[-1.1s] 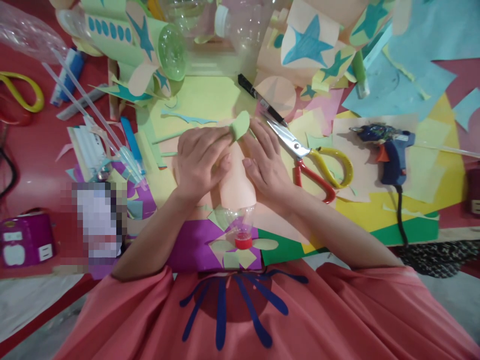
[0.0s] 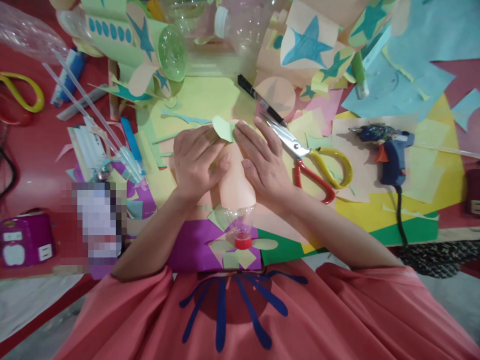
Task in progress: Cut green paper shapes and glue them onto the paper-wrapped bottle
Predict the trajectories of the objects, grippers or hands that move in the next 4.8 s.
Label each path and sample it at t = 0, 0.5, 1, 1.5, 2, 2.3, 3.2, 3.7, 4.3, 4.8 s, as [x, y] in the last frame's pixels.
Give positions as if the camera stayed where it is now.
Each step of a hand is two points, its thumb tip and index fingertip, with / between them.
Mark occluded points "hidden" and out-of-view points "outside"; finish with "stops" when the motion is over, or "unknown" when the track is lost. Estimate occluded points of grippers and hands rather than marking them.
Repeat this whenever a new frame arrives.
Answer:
paper-wrapped bottle with red cap and green tail: [236, 185] [236, 186] [237, 183] [229, 129] [216, 112] stops
peach paper wing with green edge strip: hidden hidden hidden [192, 177] [216, 171] [239, 165] [228, 196] [235, 202] [233, 206] [234, 211]
blue hot glue gun: [391, 149] [391, 149] [391, 149] [391, 149] [391, 149] [391, 149] [391, 149] [387, 148] hidden [287, 188]
left hand: [226, 158]/[234, 141] [227, 157]/[229, 138] [221, 148]/[228, 126] [182, 160]/[183, 156] [221, 178]/[229, 172] [250, 198]/[255, 170] [228, 178]/[208, 200] [246, 188]/[220, 205] [239, 191]/[219, 208] [241, 197]/[216, 208]
right hand: [242, 163]/[224, 132] [247, 162]/[233, 125] [234, 222]/[222, 196] [228, 168]/[219, 133] [242, 188]/[228, 186] [252, 163]/[252, 179] [377, 161]/[383, 162] [369, 169]/[381, 165] [334, 169]/[327, 173] [271, 202]/[284, 204]

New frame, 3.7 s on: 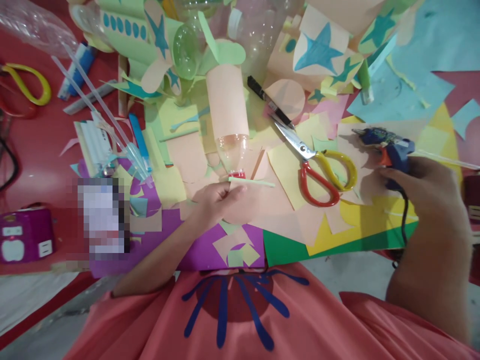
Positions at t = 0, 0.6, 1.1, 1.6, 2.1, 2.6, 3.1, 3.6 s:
blue hot glue gun: [393, 152] hidden [306, 185] [302, 182] [303, 183] [308, 184] [313, 185] [318, 185]
left hand: [254, 188]/[226, 204] [245, 191]/[224, 207] [247, 197]/[221, 206] [250, 197]/[223, 207] [247, 196]/[222, 207] [247, 192]/[221, 204] [241, 189]/[223, 203] [237, 184]/[217, 200]
right hand: [370, 173]/[382, 169] [343, 170]/[333, 174] [279, 202]/[290, 204] [275, 198]/[290, 202] [277, 199]/[289, 203] [277, 200]/[293, 206] [281, 200]/[296, 206] [283, 199]/[302, 207]

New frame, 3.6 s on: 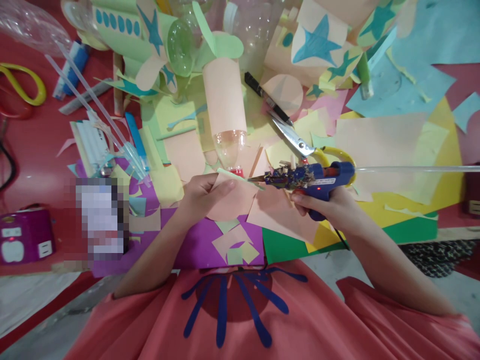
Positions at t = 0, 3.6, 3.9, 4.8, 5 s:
paper-wrapped bottle with red cap and green tail: [226, 107] hidden [252, 159] stops
peach paper wing with green edge strip: [232, 198] [188, 178] [194, 184] [193, 166] [194, 166]
blue hot glue gun: [316, 181] [410, 156] stops
left hand: [235, 182]/[215, 198] [173, 147]/[167, 168] [193, 151]/[173, 173] [210, 141]/[209, 147] [209, 144]/[209, 150]

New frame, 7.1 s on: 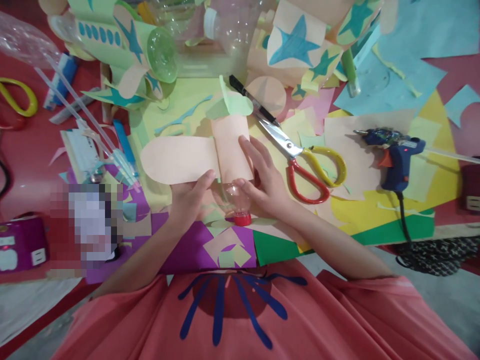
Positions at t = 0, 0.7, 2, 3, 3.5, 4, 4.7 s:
paper-wrapped bottle with red cap and green tail: [233, 157] [233, 157] [232, 157] [229, 134] [226, 135] [219, 122] [208, 99]
peach paper wing with green edge strip: [181, 160] [183, 161] [182, 163] [181, 140] [183, 141] [174, 122] [172, 87]
left hand: [213, 170]/[201, 186] [213, 172]/[202, 187] [216, 169]/[210, 191] [151, 139]/[160, 141] unknown
right hand: [231, 180]/[233, 139] [230, 183]/[234, 137] [227, 185]/[231, 139] [238, 177]/[242, 153] [246, 176]/[238, 164] [236, 183]/[230, 150] [234, 184]/[217, 165]

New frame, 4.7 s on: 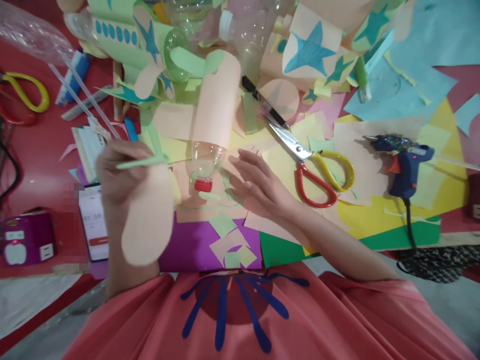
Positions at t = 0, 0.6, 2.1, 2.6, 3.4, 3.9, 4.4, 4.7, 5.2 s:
peach paper wing with green edge strip: [149, 214] [252, 193] [234, 191] [235, 197] [236, 200] [236, 199] [235, 195] [232, 194] [230, 192]
blue hot glue gun: [406, 160] [406, 160] [425, 162] [352, 175] [310, 181] [311, 182] [311, 182] [313, 183] [317, 184]
left hand: [159, 171]/[166, 166] [226, 190]/[223, 167] [235, 176]/[225, 187] [236, 183]/[222, 194] [238, 185]/[223, 198] [237, 185]/[225, 196] [233, 184]/[221, 193] [233, 180]/[222, 190] [229, 176]/[215, 188]
right hand: [244, 185]/[227, 166] [256, 172]/[262, 187] [399, 163]/[411, 170] [321, 196]/[327, 194] [276, 198]/[284, 200] [278, 199]/[286, 202] [278, 200]/[288, 203] [280, 201]/[291, 204] [280, 202]/[292, 205]

